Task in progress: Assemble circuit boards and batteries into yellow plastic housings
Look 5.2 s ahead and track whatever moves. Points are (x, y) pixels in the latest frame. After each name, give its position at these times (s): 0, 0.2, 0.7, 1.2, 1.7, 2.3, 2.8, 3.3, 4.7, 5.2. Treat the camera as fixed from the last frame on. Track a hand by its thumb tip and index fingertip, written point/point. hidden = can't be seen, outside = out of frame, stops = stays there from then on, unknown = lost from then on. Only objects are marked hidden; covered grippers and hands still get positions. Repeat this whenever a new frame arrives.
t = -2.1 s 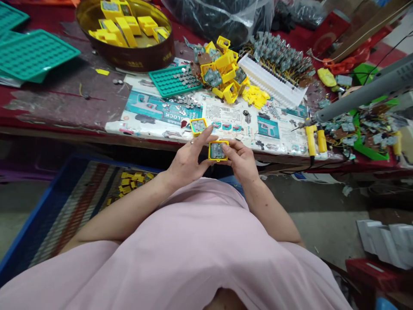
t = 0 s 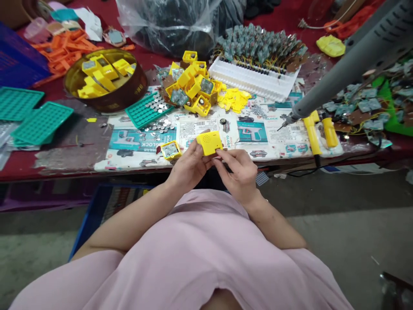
yellow plastic housing with circuit board: (210, 143) (206, 142) (202, 153) (199, 158) (197, 160) (200, 160) (205, 139) (196, 141) stops
grey electric screwdriver: (352, 62) (352, 62) (352, 62) (352, 62) (352, 62) (352, 62) (322, 76) (267, 100) (233, 12) (218, 56)
left hand: (206, 142)/(212, 135) (204, 150)/(208, 130) (205, 164)/(193, 130) (201, 167)/(193, 138) (196, 170)/(186, 145) (201, 169)/(199, 144) (206, 125)/(201, 136) (193, 131)/(191, 133) (188, 107)/(192, 112) (188, 117)/(194, 118)
right hand: (217, 161)/(212, 152) (210, 164)/(209, 151) (208, 157)/(215, 139) (192, 163)/(202, 143) (188, 161)/(199, 150) (218, 155)/(222, 147) (333, 107)/(320, 79) (253, 139)/(263, 80) (202, 73)/(223, 37) (206, 74)/(216, 56)

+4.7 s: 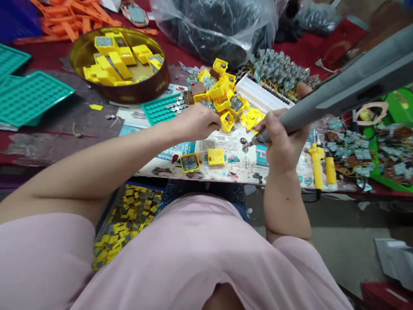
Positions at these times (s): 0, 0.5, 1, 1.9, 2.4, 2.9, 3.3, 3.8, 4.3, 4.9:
yellow plastic housing with circuit board: (216, 157) (216, 157) (218, 156) (218, 156) (218, 157) (215, 140) (205, 157) (196, 167) (193, 170) (169, 179)
grey electric screwdriver: (339, 93) (296, 113) (284, 134) (273, 128) (312, 142) (339, 152) (355, 158) (348, 160) (326, 168) hidden
left hand: (219, 125)/(219, 129) (215, 133)/(218, 133) (218, 160)/(217, 159) (218, 166)/(214, 152) (218, 163)/(213, 154) (210, 145)/(221, 129) (199, 155)/(211, 154) (185, 163)/(200, 163) (180, 167)/(198, 164) (174, 174)/(180, 185)
right hand: (265, 115)/(290, 85) (270, 117)/(272, 94) (253, 125)/(259, 87) (217, 132)/(221, 107) unknown

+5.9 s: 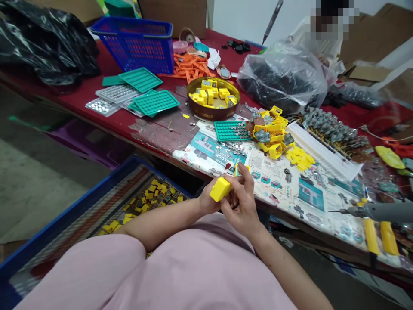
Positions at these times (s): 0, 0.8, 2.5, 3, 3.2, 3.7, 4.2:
yellow plastic housing with circuit board: (242, 170) (244, 171) (278, 173) (257, 176) (257, 176) (259, 166) (263, 173)
grey electric screwdriver: (384, 212) (384, 212) (384, 212) (391, 209) (393, 208) (399, 205) (402, 212)
right hand: (224, 195)/(221, 177) (242, 179)/(249, 157) (273, 193)/(292, 177) unknown

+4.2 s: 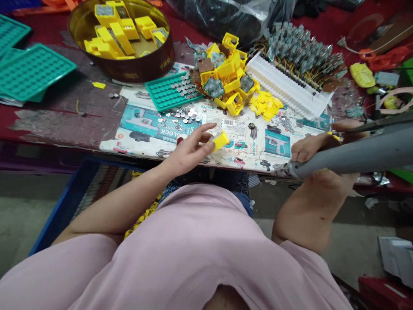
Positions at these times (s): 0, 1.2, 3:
yellow plastic housing with circuit board: (219, 141) (222, 149) (221, 150)
grey electric screwdriver: (358, 157) (349, 133) (364, 136)
left hand: (217, 144)/(217, 128) (219, 158)/(228, 151) (217, 160)/(219, 143)
right hand: (309, 176)/(344, 126) (308, 130)/(333, 102) (340, 139)/(333, 118)

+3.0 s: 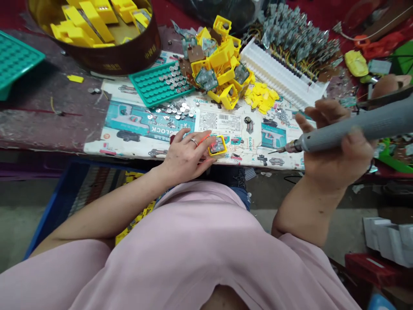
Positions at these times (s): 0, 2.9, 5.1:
yellow plastic housing with circuit board: (217, 146) (226, 149) (226, 146)
grey electric screwdriver: (358, 127) hidden (314, 101)
left hand: (214, 158)/(215, 139) (226, 156)/(226, 129) (230, 156)/(230, 132)

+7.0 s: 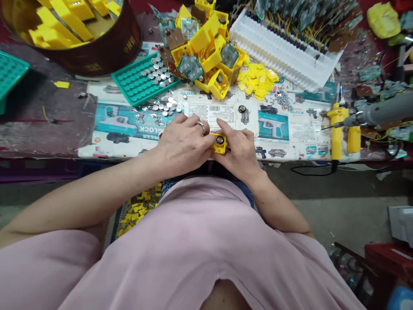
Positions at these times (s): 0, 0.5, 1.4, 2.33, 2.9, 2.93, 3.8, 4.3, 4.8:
yellow plastic housing with circuit board: (218, 143) (217, 144) (214, 142) (210, 139) (207, 144) (207, 145) (204, 148) (204, 148) hidden
yellow soldering iron: (337, 129) (337, 129) (337, 129) (337, 129) (337, 129) (337, 129) (308, 100) (258, 49) (284, 105)
left hand: (213, 147)/(206, 144) (207, 142)/(205, 146) (208, 136)/(203, 138) (212, 135)/(208, 137) (214, 136)/(209, 138) (214, 136)/(209, 138) (224, 139)/(227, 135) (247, 52)/(272, 58) (255, 123)/(265, 126)
right hand: (210, 147)/(214, 122) (208, 148)/(213, 121) (209, 145)/(211, 125) (282, 175)/(276, 161) (372, 117)/(375, 115) (368, 116)/(365, 120) unknown

